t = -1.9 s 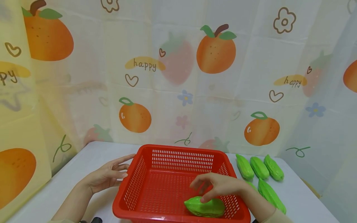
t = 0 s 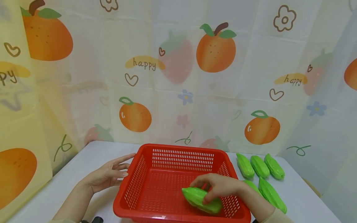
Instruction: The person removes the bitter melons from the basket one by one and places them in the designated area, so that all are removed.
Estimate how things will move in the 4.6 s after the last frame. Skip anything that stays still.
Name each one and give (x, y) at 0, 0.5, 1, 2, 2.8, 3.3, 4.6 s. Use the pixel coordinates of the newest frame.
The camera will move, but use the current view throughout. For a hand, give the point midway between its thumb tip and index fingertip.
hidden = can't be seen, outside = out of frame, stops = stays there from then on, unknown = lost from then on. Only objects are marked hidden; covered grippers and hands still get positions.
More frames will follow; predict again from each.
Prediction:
green bitter melon: (202, 201) (201, 194) (200, 185) (210, 167) (230, 162) (246, 164) (285, 183)
right hand: (193, 195) (190, 188) (190, 178) (204, 157) (225, 152) (242, 154) (278, 171)

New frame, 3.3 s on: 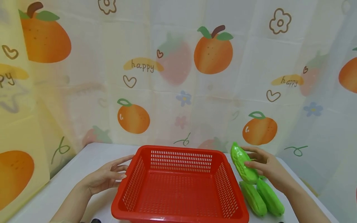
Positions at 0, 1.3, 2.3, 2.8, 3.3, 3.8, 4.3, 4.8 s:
green bitter melon: (244, 164) (283, 183) (286, 193) stops
right hand: (240, 154) (275, 171) (278, 182) (278, 183) (278, 184) (278, 183) (278, 183) (281, 179)

